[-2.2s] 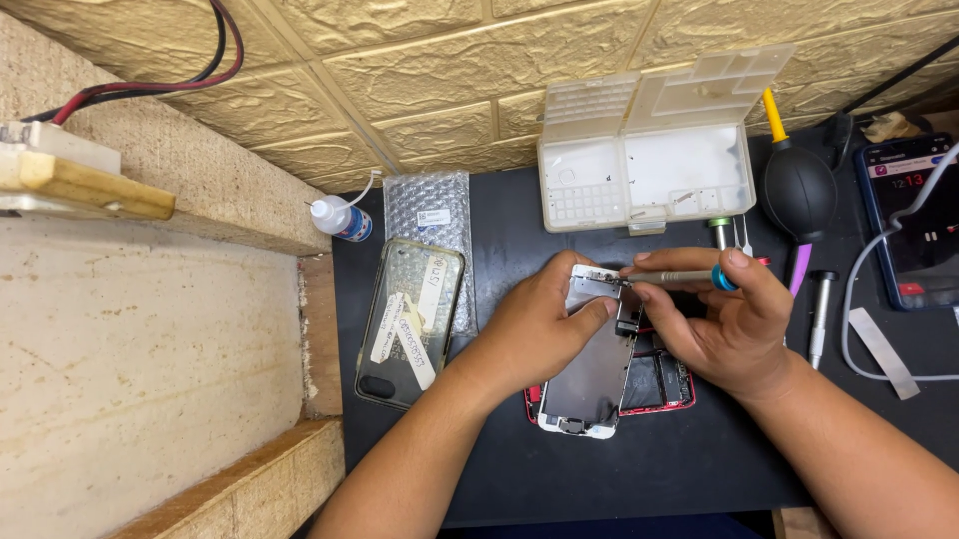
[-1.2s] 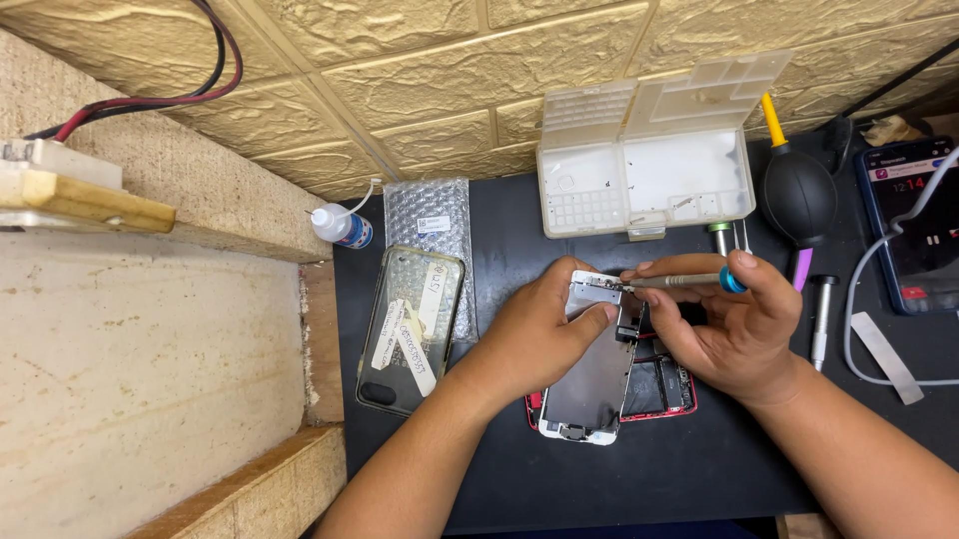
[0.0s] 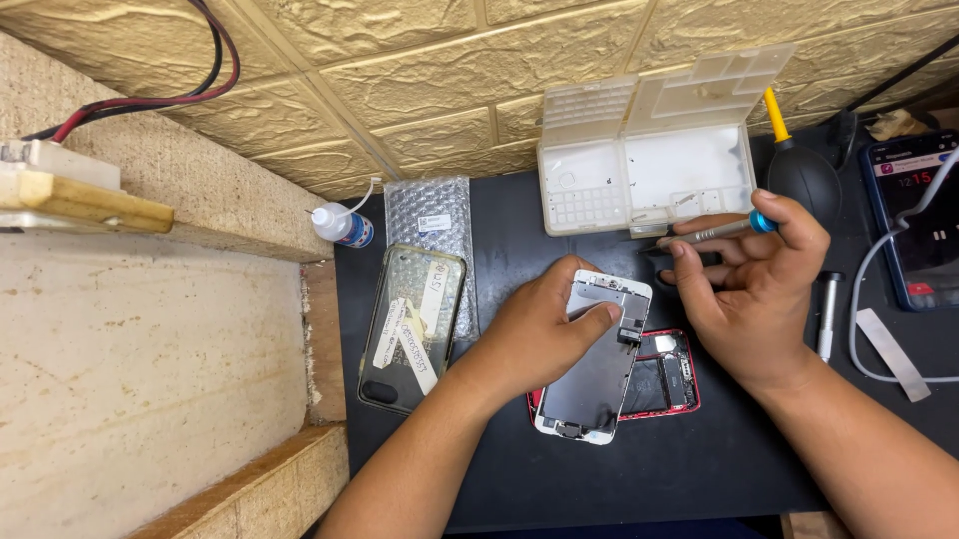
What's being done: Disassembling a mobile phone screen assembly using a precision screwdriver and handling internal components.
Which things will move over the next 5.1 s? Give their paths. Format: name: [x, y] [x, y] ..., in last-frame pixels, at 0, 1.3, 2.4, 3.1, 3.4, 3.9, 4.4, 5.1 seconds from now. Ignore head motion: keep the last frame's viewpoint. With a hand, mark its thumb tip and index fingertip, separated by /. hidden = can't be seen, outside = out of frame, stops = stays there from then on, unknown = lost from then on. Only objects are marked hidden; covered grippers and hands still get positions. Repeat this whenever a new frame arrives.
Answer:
precision screwdriver with blue cap: [719, 231] [690, 288] [748, 286] [688, 287] [691, 279] [673, 286] stops
right hand: [678, 255]/[754, 210] [655, 278]/[650, 258] [700, 271]/[719, 263] [641, 302]/[741, 273] [647, 291]/[735, 267] [632, 301]/[712, 276] [634, 296]/[686, 263] [642, 307]/[712, 277]

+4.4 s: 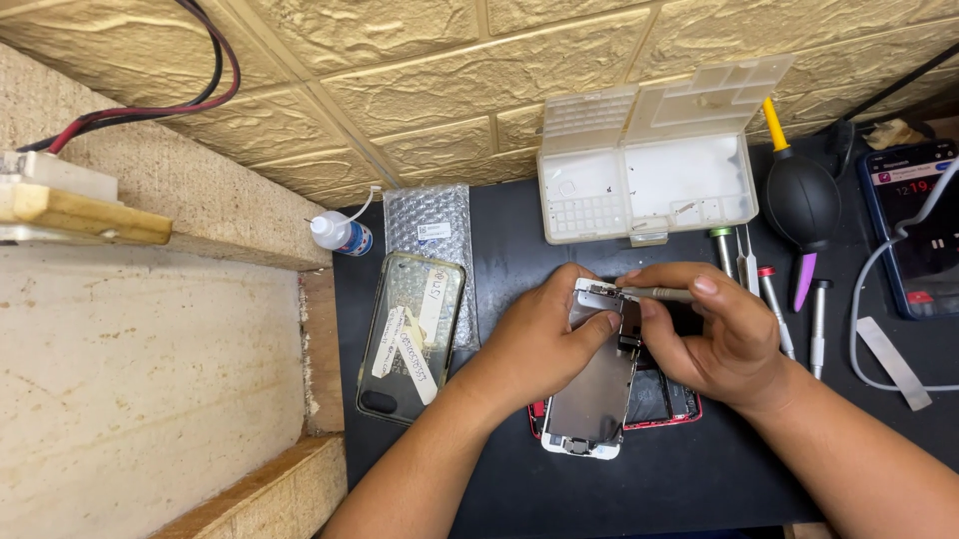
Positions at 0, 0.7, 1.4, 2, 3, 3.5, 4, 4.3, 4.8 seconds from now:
precision screwdriver with blue cap: [668, 293] [675, 292] [675, 296] [679, 292] [684, 289] [685, 284] [728, 261] [699, 247] [694, 253]
right hand: [636, 304]/[689, 272] [644, 316]/[716, 287] [644, 307]/[717, 292] [641, 305]/[718, 286] [659, 305]/[731, 277] [652, 300]/[737, 270] [704, 269]/[803, 239] [683, 262]/[737, 218] [666, 266]/[750, 207]

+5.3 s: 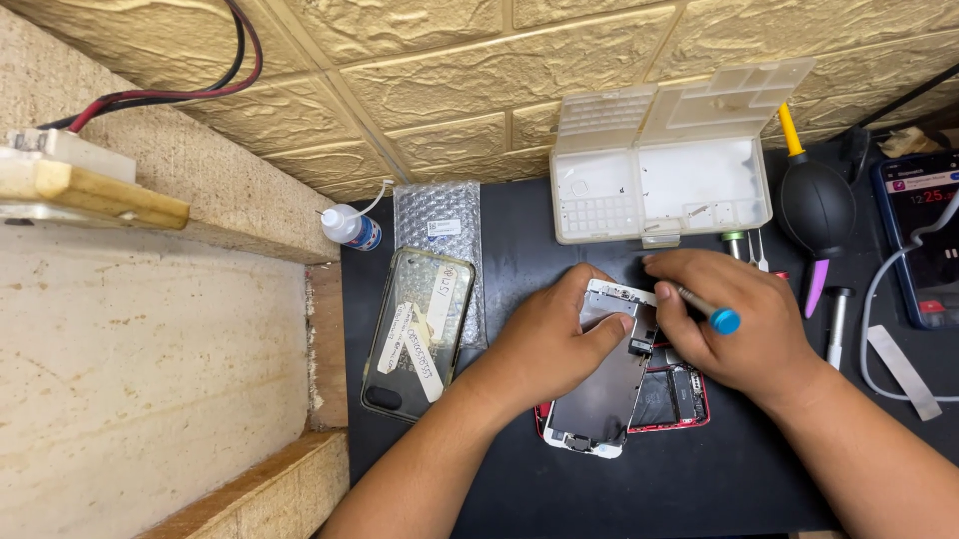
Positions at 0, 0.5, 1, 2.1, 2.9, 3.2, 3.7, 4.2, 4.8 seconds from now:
precision screwdriver with blue cap: [701, 305] [713, 296] [737, 291] [700, 304] [685, 312] [688, 308] stops
right hand: [663, 286]/[651, 271] [669, 279]/[649, 257] [694, 273]/[672, 248] [653, 309]/[750, 298] [638, 327]/[732, 307] [642, 324]/[734, 304] [666, 324]/[736, 299] [647, 310]/[734, 288] [642, 314]/[735, 293]

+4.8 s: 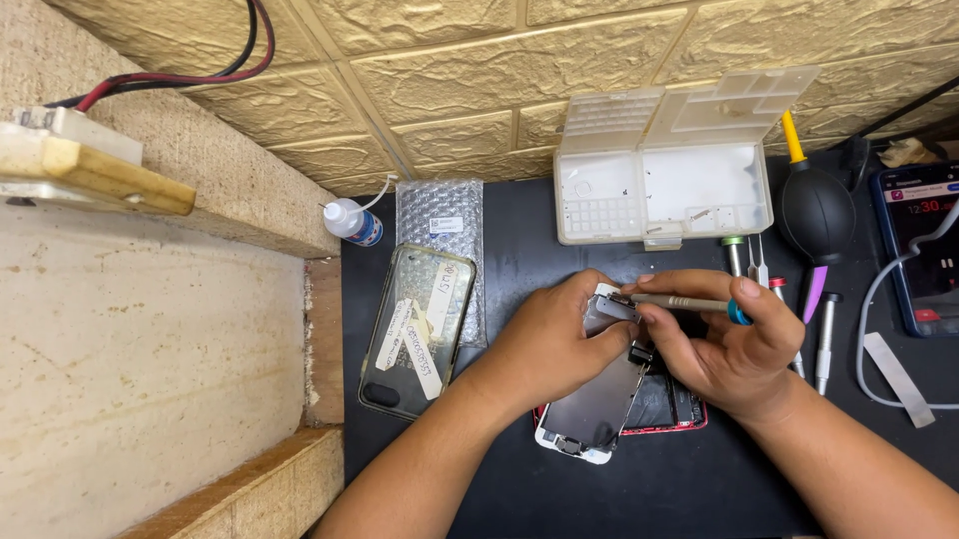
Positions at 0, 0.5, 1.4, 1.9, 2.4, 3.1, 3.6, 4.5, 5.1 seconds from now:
precision screwdriver with blue cap: [689, 304] [694, 294] [715, 257] [708, 253] [709, 265] [697, 302] [687, 307] [783, 322] [804, 264]
right hand: [645, 314]/[740, 293] [653, 311]/[744, 278] [683, 273]/[756, 235] [680, 276]/[746, 223] [674, 283]/[754, 203] [662, 296]/[649, 276] [655, 301]/[644, 268] [743, 316]/[745, 301] [772, 288]/[782, 283]

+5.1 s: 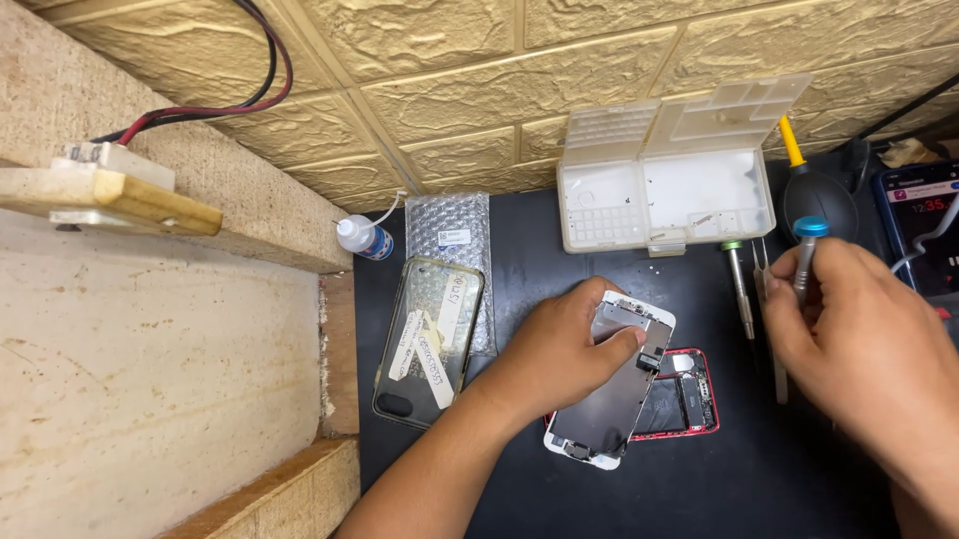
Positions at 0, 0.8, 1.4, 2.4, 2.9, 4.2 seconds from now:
precision screwdriver with blue cap: [805, 265] [781, 292] stops
white-framed phone screen assembly: [610, 380] [610, 379] [611, 381] [651, 370] stops
left hand: [638, 331]/[614, 327] [637, 331]/[612, 322] [637, 328]/[631, 319] [624, 297]/[627, 293] [627, 302]/[630, 298] [562, 287]/[552, 295]
right hand: [775, 289]/[785, 285] [779, 321]/[807, 305] [683, 321]/[707, 345] [668, 303]/[658, 302] [665, 308]/[656, 309] [673, 305]/[673, 311]

